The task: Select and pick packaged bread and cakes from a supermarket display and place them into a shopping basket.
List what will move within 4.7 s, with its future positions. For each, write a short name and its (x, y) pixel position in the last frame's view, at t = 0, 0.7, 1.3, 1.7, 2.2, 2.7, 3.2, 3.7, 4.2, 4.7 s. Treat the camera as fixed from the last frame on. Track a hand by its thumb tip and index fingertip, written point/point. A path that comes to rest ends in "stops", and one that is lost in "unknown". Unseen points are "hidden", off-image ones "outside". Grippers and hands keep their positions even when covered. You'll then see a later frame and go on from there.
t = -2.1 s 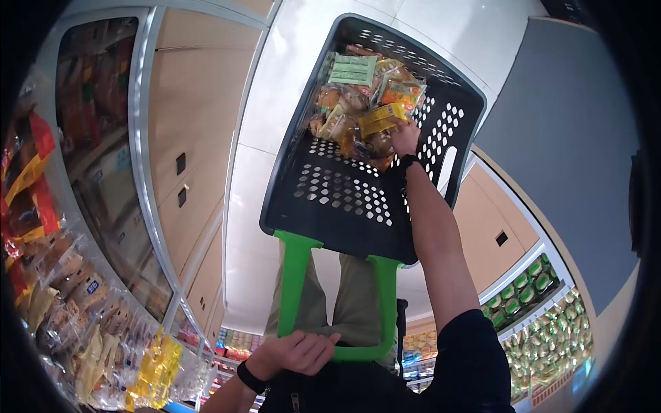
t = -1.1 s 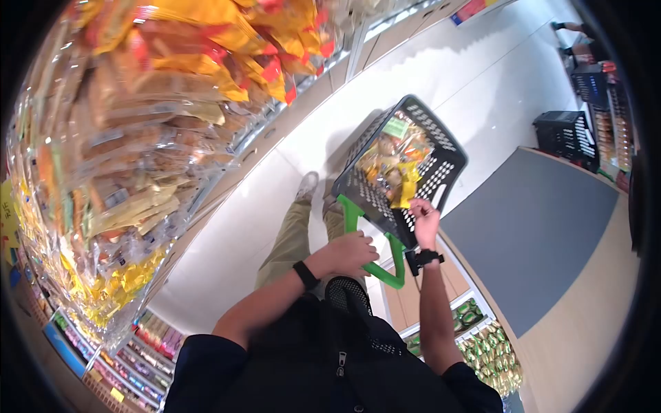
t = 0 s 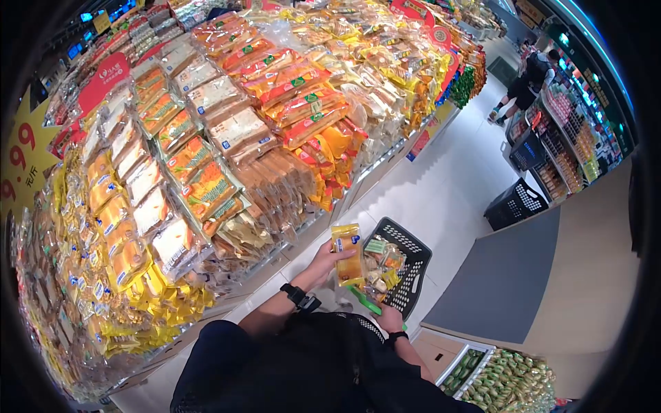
black shopping basket with green handle: (393, 271) (412, 260) (409, 273) (376, 298) (305, 363) (305, 363) (305, 363) (305, 363) (363, 311) (398, 294)
yellow rectangular cake packet: (348, 256) (355, 266) (311, 298) (243, 300) (149, 296) (108, 279) (106, 234) (107, 233) (107, 233) hidden
left hand: (354, 249)/(352, 237) (365, 255)/(363, 248) (309, 302)/(302, 294) (215, 311)/(204, 292) (112, 318)/(100, 299) (79, 316)/(65, 298) (90, 284)/(85, 272) (119, 332)/(118, 321) (301, 331)/(301, 324) (352, 333)/(356, 327)
right hand: (370, 312)/(378, 305) (394, 292)/(398, 285) (393, 301)/(397, 291) (369, 328)/(376, 320) (299, 325)/(303, 319) (98, 310)/(90, 277) (103, 237)/(105, 218) (203, 239)/(199, 229) (367, 335)/(371, 336) (382, 326)/(382, 329)

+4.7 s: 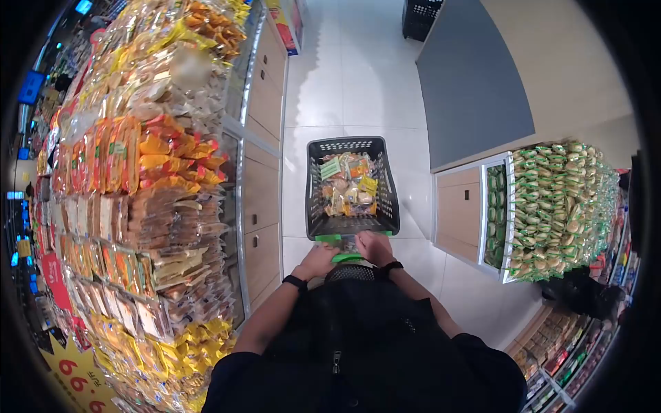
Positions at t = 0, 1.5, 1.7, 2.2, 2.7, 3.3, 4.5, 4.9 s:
black shopping basket with green handle: (351, 189) (330, 84) (330, 78) (332, 88) (331, 73) (328, 49) (336, 106) (338, 96)
yellow-edged clear packet of round bread: (366, 187) (366, 187) (366, 187) (353, 128) (344, 131) (312, 88) (275, 164) (263, 163)
left hand: (338, 261)/(338, 251) (338, 138)/(339, 137) (341, 133)/(339, 129) (333, 123)/(334, 121) (336, 124)/(336, 119) (331, 90)/(325, 89) (249, 182)/(246, 172) (237, 165)/(233, 163)
right hand: (356, 236)/(360, 237) (338, 112)/(343, 115) (335, 101)/(341, 107) (347, 115)/(348, 114) (349, 108)/(348, 109) (327, 53)/(323, 54) (338, 147)/(335, 133) (341, 132)/(342, 123)

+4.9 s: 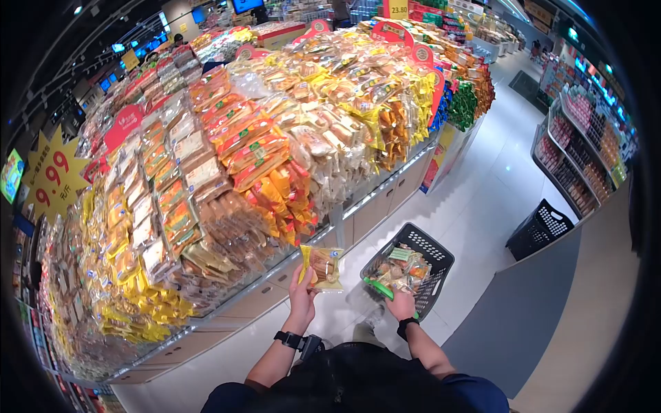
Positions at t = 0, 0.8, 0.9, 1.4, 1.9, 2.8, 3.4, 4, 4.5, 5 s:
black shopping basket with green handle: (408, 272) (436, 215) (436, 209) (432, 191) (447, 182) (432, 209) (401, 243) (369, 288) (318, 319) (288, 341)
yellow-edged clear packet of round bread: (322, 267) (321, 106) (314, 94) (309, 81) (322, 81) (296, 94) hidden hidden hidden hidden
left hand: (309, 267)/(308, 260) (331, 94)/(321, 86) (325, 80)/(318, 73) (320, 73)/(314, 67) (354, 68)/(343, 62) (412, 229)/(418, 221) (368, 273)/(379, 259) (331, 323)/(343, 307) (283, 354)/(292, 341) (263, 366)/(268, 360)
right hand: (386, 297)/(393, 291) (426, 245)/(428, 242) (427, 240)/(430, 238) (431, 221)/(432, 219) (441, 208)/(441, 206) (421, 239)/(427, 238) (386, 272)/(393, 271) (353, 318)/(361, 314) (311, 349)/(319, 343) (263, 372)/(270, 375)

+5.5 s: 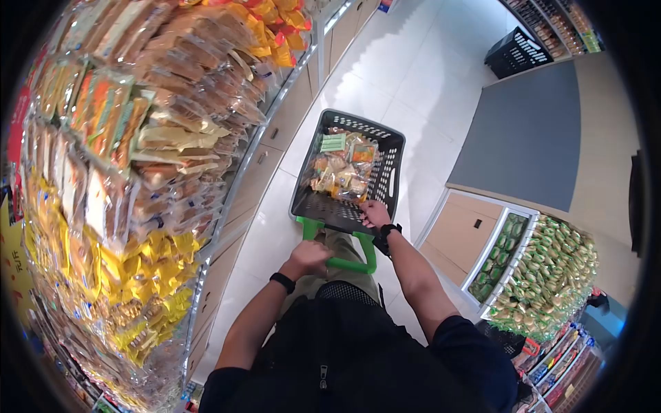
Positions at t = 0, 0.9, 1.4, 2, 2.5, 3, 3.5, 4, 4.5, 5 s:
black shopping basket with green handle: (349, 173) (337, 165) (340, 158) (350, 171) (354, 178) (364, 157) (405, 109) (447, 63) (453, 21) outside
long orange-ended bread packet: (349, 194) (333, 179) (341, 167) (345, 173) (375, 194) (296, 168) (365, 125) (395, 69) outside outside
left hand: (324, 262)/(325, 256) (325, 232)/(320, 231) (326, 237)/(322, 237) (331, 257)/(331, 248) (356, 243)/(349, 214) (286, 182)/(282, 172) (356, 132)/(343, 126) (396, 63)/(381, 62) outside unknown
right hand: (360, 201)/(360, 208) (334, 183)/(337, 181) (343, 178)/(341, 177) (346, 180)/(342, 174) (383, 197)/(384, 178) (343, 214)/(364, 174) (388, 157)/(390, 156) (424, 90)/(425, 91) (437, 37)/(440, 42) (450, 10)/(451, 12)

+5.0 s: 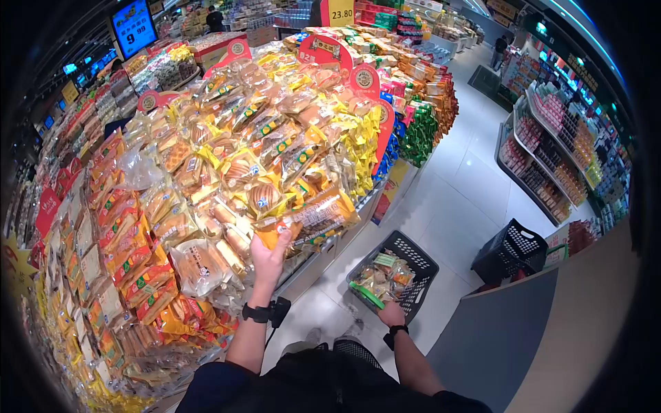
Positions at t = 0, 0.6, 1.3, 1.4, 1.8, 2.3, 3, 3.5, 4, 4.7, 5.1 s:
black shopping basket with green handle: (393, 279) (429, 254) (431, 246) (431, 247) (435, 252) (419, 265) (352, 320) (349, 344) (329, 371) (266, 408) outside
long orange-ended bread packet: (307, 219) (272, 131) (280, 121) (280, 122) (278, 137) (278, 137) (278, 137) hidden hidden hidden hidden
left hand: (287, 229)/(278, 220) (273, 127)/(255, 119) (296, 127)/(284, 106) (299, 130)/(289, 107) (304, 138)/(292, 112) (397, 283)/(401, 269) (342, 348)/(341, 343) (319, 385)/(315, 378) (289, 411)/(288, 406) outside outside
right hand: (376, 306)/(382, 303) (406, 280)/(409, 277) (409, 271)/(413, 270) (409, 272)/(414, 271) (408, 277)/(412, 274) (395, 294)/(399, 288) (336, 358)/(346, 357) (321, 384)/(330, 382) outside outside outside

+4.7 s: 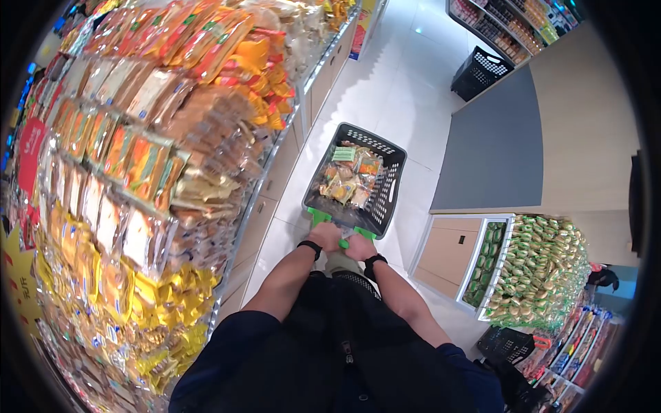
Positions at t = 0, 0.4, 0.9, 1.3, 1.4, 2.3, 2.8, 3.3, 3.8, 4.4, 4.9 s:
black shopping basket with green handle: (355, 182) (343, 221) (339, 273) (327, 305) (322, 319) (297, 355) (308, 335) (321, 307) (325, 280) (310, 253) (324, 225)
left hand: (335, 241)/(332, 237) (321, 280)/(319, 275) (327, 324)/(323, 319) (320, 343)/(317, 336) (314, 353)/(313, 347) (296, 385)/(296, 379) (302, 370)/(300, 366) (310, 349)/(308, 343) (316, 325)/(315, 320) (313, 319)/(308, 314) (310, 308)/(310, 306)
right hand: (345, 247)/(347, 243) (331, 285)/(334, 279) (338, 324)/(339, 319) (327, 342)/(330, 333) (323, 355)/(328, 346) (306, 386)/(310, 380) (311, 375)/(315, 369) (320, 352)/(324, 345) (328, 330)/(331, 324) (315, 314)/(319, 311) (321, 238)/(324, 241)

